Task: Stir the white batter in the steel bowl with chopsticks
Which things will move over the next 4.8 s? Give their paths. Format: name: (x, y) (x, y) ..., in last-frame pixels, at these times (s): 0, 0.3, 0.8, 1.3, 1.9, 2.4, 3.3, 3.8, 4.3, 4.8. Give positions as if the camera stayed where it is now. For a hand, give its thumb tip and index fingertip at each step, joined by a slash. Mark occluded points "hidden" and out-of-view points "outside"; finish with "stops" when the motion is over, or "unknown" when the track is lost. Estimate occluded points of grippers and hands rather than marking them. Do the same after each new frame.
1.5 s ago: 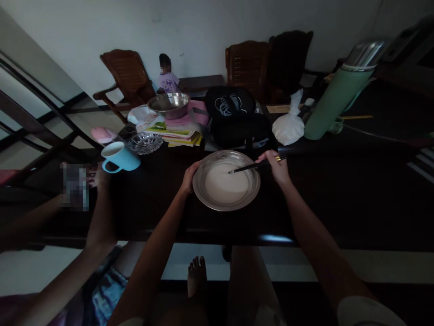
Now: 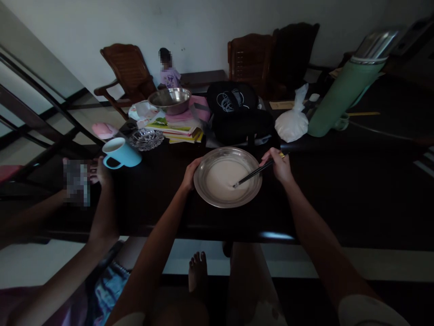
pair of black chopsticks with gold bands: (261, 168) (257, 164) (260, 164) (261, 167) (253, 171) (252, 169) (252, 171) (252, 169) (252, 165) (255, 164)
right hand: (271, 148)/(262, 159) (267, 149)/(259, 157) (271, 148)/(261, 157) (272, 148)/(263, 158) (261, 154)/(254, 162) (260, 154)/(254, 162) (260, 154)/(254, 163) (261, 153)/(254, 162) (260, 154)/(254, 162) (263, 151)/(257, 158)

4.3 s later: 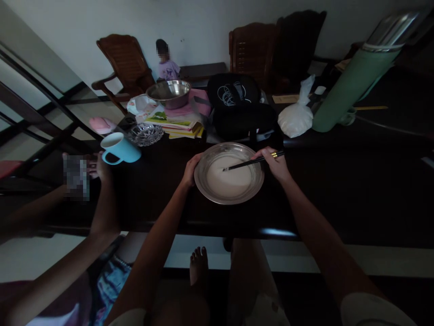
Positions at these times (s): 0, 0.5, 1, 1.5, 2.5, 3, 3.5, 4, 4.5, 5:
pair of black chopsticks with gold bands: (254, 161) (256, 160) (257, 159) (260, 158) (260, 160) (261, 159) stops
right hand: (262, 149)/(256, 158) (266, 146)/(258, 154) (267, 145)/(260, 153) (271, 144)/(262, 150) (271, 143)/(263, 153) (273, 142)/(264, 152) stops

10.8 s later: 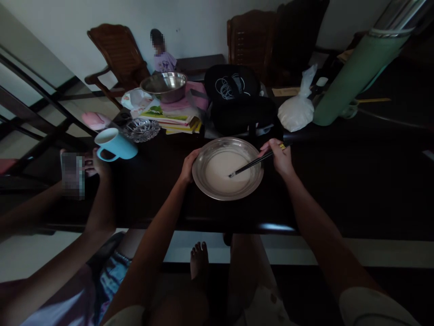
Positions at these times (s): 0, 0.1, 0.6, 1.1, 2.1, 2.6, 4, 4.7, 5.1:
right hand: (270, 138)/(261, 149) (262, 142)/(255, 151) (264, 141)/(256, 151) (264, 142)/(256, 151) (265, 140)/(257, 150) (267, 139)/(259, 149) (272, 136)/(263, 148) (265, 140)/(258, 152) (274, 136)/(264, 149)

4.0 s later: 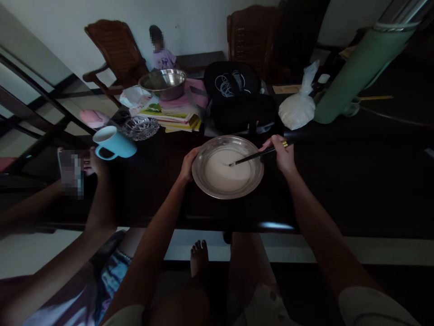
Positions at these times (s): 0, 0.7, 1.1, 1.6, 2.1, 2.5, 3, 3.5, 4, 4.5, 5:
pair of black chopsticks with gold bands: (261, 153) (256, 159) (262, 157) (260, 158) (261, 158) (264, 153) (260, 152) (258, 152) (255, 154) (251, 159) (252, 160)
right hand: (272, 134)/(263, 147) (265, 138)/(258, 150) (274, 134)/(264, 147) (270, 136)/(262, 148) (272, 135)/(262, 147) (277, 132)/(266, 144) (271, 134)/(263, 145) (268, 137)/(261, 146) (262, 142)/(256, 151) (258, 145)/(252, 154) (261, 142)/(255, 153)

